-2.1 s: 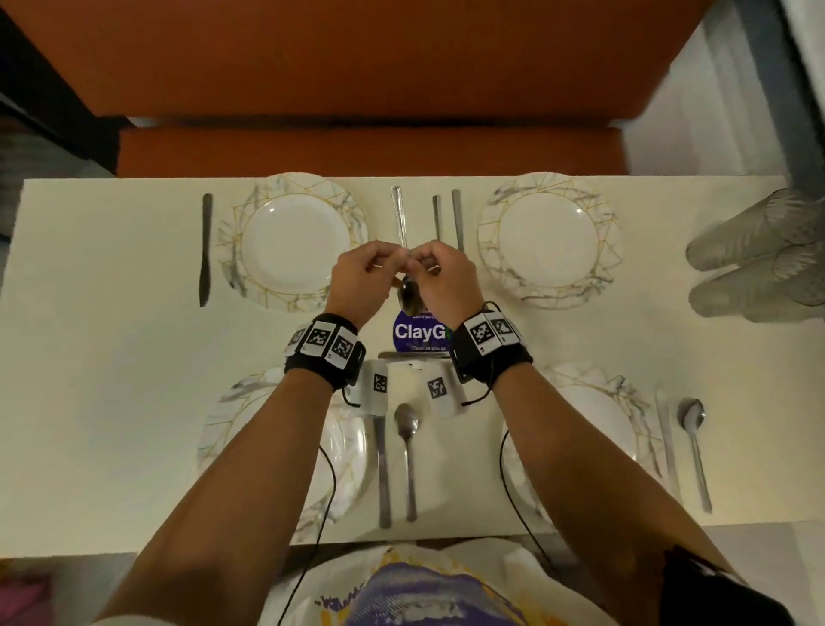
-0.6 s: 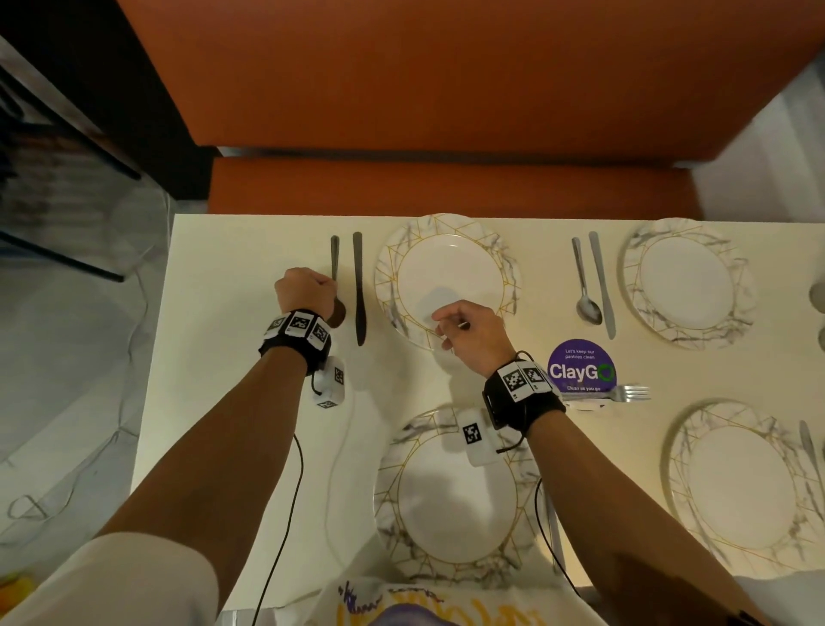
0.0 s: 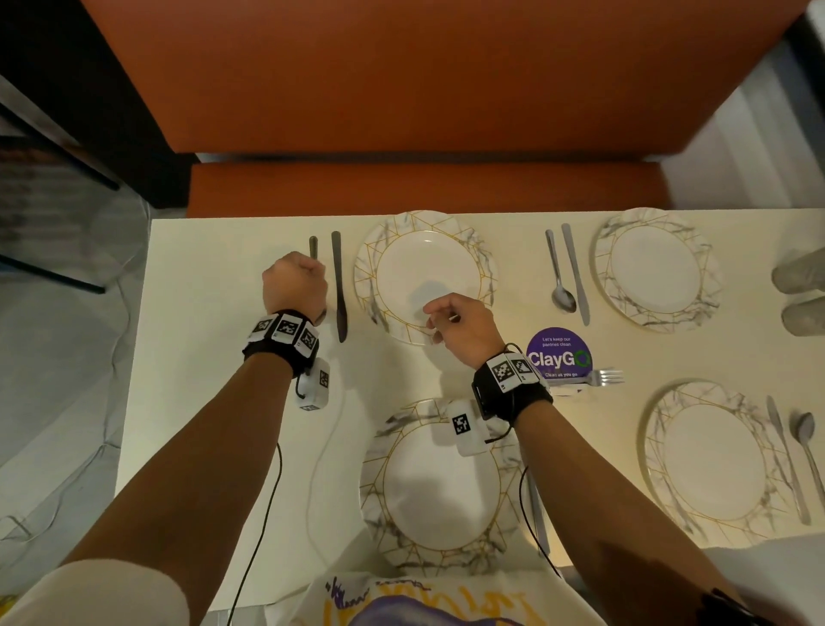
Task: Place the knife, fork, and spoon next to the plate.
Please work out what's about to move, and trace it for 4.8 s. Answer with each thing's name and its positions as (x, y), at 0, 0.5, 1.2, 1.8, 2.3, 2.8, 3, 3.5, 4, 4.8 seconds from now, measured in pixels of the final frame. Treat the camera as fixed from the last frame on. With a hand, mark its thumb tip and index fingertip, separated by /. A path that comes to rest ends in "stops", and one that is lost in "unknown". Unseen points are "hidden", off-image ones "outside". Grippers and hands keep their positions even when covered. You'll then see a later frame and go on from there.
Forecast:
metal fork: hidden hidden hidden hidden hidden (390, 443) (336, 458) (343, 488) (342, 498) (344, 500)
metal fork: (583, 378) (583, 378) (614, 382) (654, 333) (573, 395) (440, 507) (425, 520) (443, 520) (441, 523) (610, 505)
left hand: (310, 267)/(320, 270) (499, 320)/(502, 319) (569, 382)/(564, 373) (591, 347)/(592, 347) (528, 398)/(518, 398) (390, 478)/(388, 470) (334, 487)/(337, 478) (340, 499)/(346, 502) (339, 506)/(344, 513) (576, 472)/(564, 459)
right hand: (441, 316)/(428, 313) (558, 348)/(543, 343) (614, 378)/(607, 370) (628, 303)/(620, 299) (530, 367)/(524, 364) (428, 440)/(422, 435) (418, 451)/(411, 449) (436, 452)/(429, 452) (434, 458)/(428, 458) (568, 443)/(563, 440)

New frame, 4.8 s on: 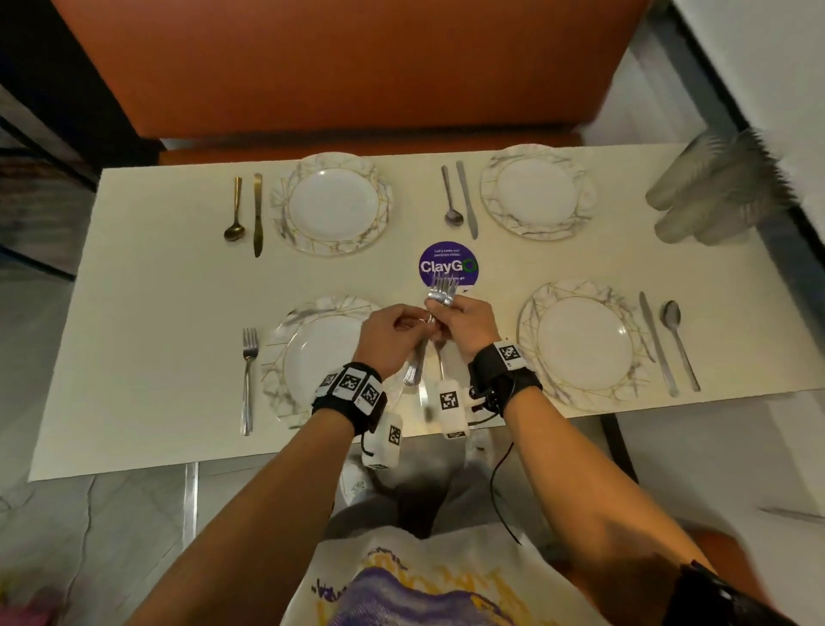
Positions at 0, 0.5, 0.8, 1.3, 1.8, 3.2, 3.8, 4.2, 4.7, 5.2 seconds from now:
metal fork: hidden (496, 318) (496, 339) (505, 353) (505, 360) stops
metal fork: hidden hidden hidden hidden hidden (579, 232) (603, 194) (597, 192) (600, 185) (598, 184)
metal fork: (432, 323) (540, 311) (553, 310) (554, 319) (550, 321) (574, 229) (563, 205) (557, 210) stops
left hand: (429, 325)/(424, 319) (497, 319)/(496, 316) (491, 341)/(501, 337) (502, 351)/(509, 350) (506, 318)/(504, 329) (577, 204)/(565, 206) (567, 184)/(570, 190) (560, 186)/(563, 194) (549, 199)/(558, 192) (558, 203)/(551, 192)
right hand: (424, 303)/(425, 306) (534, 289)/(531, 293) (549, 287)/(545, 294) (550, 295)/(545, 304) (546, 297)/(541, 302) (581, 226)/(581, 230) (612, 198)/(603, 205) (600, 196)/(604, 204) (602, 187)/(605, 196) (580, 168)/(575, 179)

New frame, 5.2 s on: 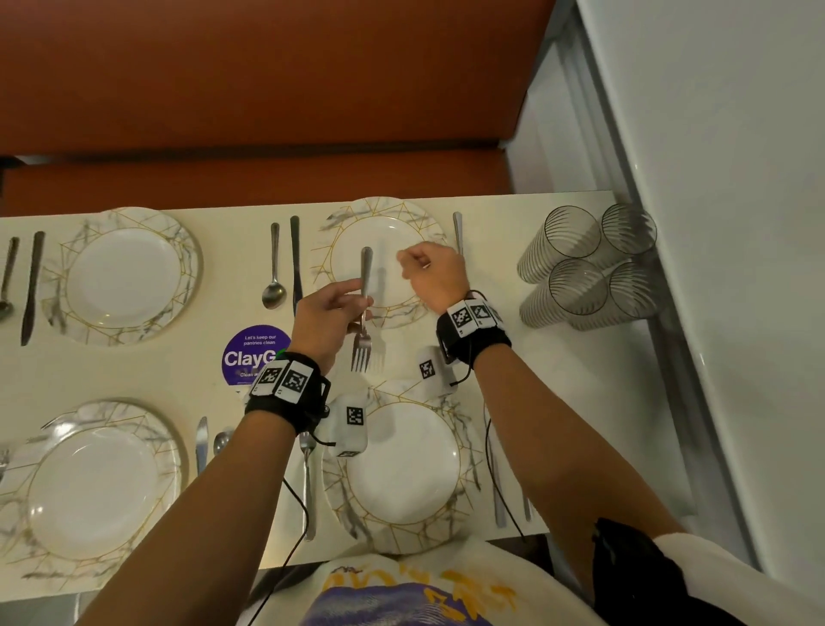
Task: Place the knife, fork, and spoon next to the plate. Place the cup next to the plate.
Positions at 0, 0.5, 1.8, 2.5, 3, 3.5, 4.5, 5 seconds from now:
metal fork: (363, 310) (261, 341) (213, 270) stops
ribbed drinking glass: (624, 296) (624, 296) (624, 296) (624, 296) (624, 296) (624, 296) (604, 288) (600, 293)
left hand: (364, 302)/(362, 284) (258, 355)/(263, 352) (167, 367)/(176, 364) (164, 371)/(173, 367) (156, 361)/(167, 360) (233, 370)/(246, 368) (583, 322)/(606, 263) (572, 318)/(609, 263)
right hand: (402, 252)/(402, 263) (252, 311)/(266, 326) (215, 270)/(218, 279) (221, 277)/(226, 281) (217, 274)/(209, 286) (298, 353)/(290, 347) (625, 314)/(643, 270) (613, 313)/(649, 262)

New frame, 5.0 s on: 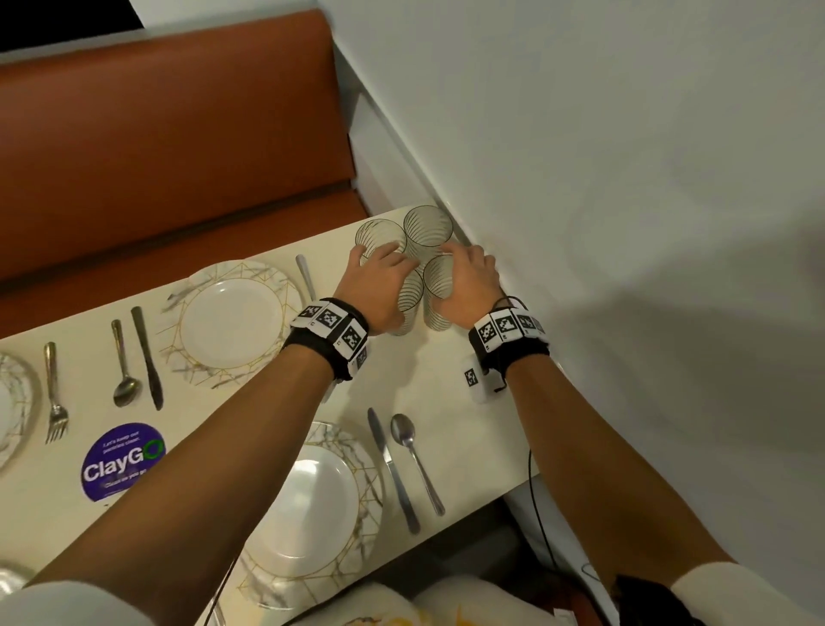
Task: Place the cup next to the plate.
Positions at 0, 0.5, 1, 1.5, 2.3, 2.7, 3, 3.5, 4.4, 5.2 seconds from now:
ribbed drinking glass: (404, 294) (281, 331) outside outside outside outside stops
ribbed drinking glass: (442, 287) (339, 319) (19, 480) outside outside stops
ribbed drinking glass: (380, 238) (380, 238) (380, 238) (380, 238) (380, 238) (380, 238) (380, 238) (380, 238) (318, 281) (178, 406)
ribbed drinking glass: (427, 230) (427, 230) (427, 230) (427, 230) (427, 230) (427, 230) (427, 230) (427, 230) (379, 279) (297, 388)
left hand: (400, 317)/(415, 261) (285, 352)/(252, 293) outside outside outside outside outside (318, 290)/(311, 261) (333, 289)/(299, 242) (191, 435)/(146, 379)
right hand: (431, 302)/(446, 250) (311, 345)/(329, 282) outside outside outside outside (35, 464)/(54, 425) (373, 283)/(377, 256) (369, 285)/(376, 239) (285, 408)/(293, 349)

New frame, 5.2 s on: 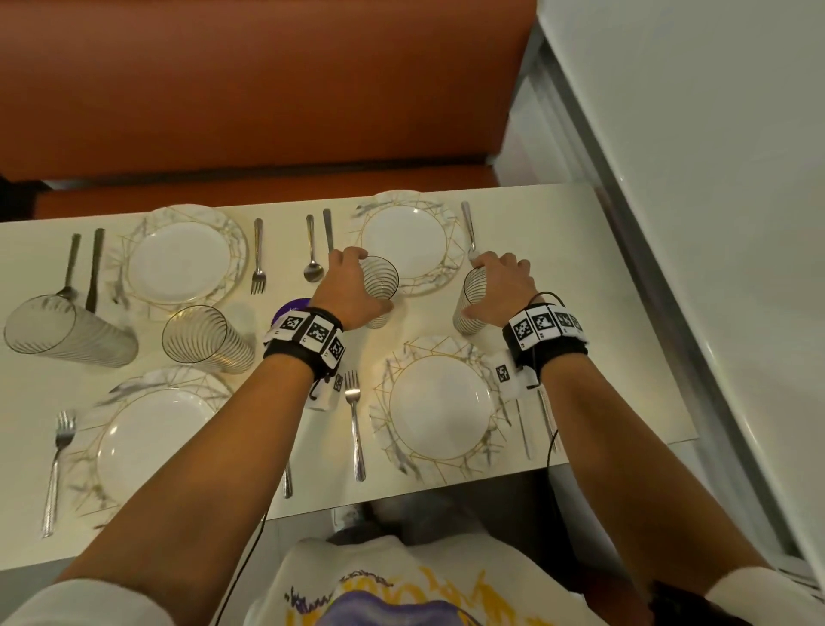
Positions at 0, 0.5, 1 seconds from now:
ribbed drinking glass: (474, 299) (492, 305) (484, 325)
left hand: (393, 308)/(364, 256) (393, 308)/(361, 257) (389, 294)/(337, 251)
right hand: (467, 311)/(481, 266) (482, 314)/(497, 272) (458, 279)/(474, 246)

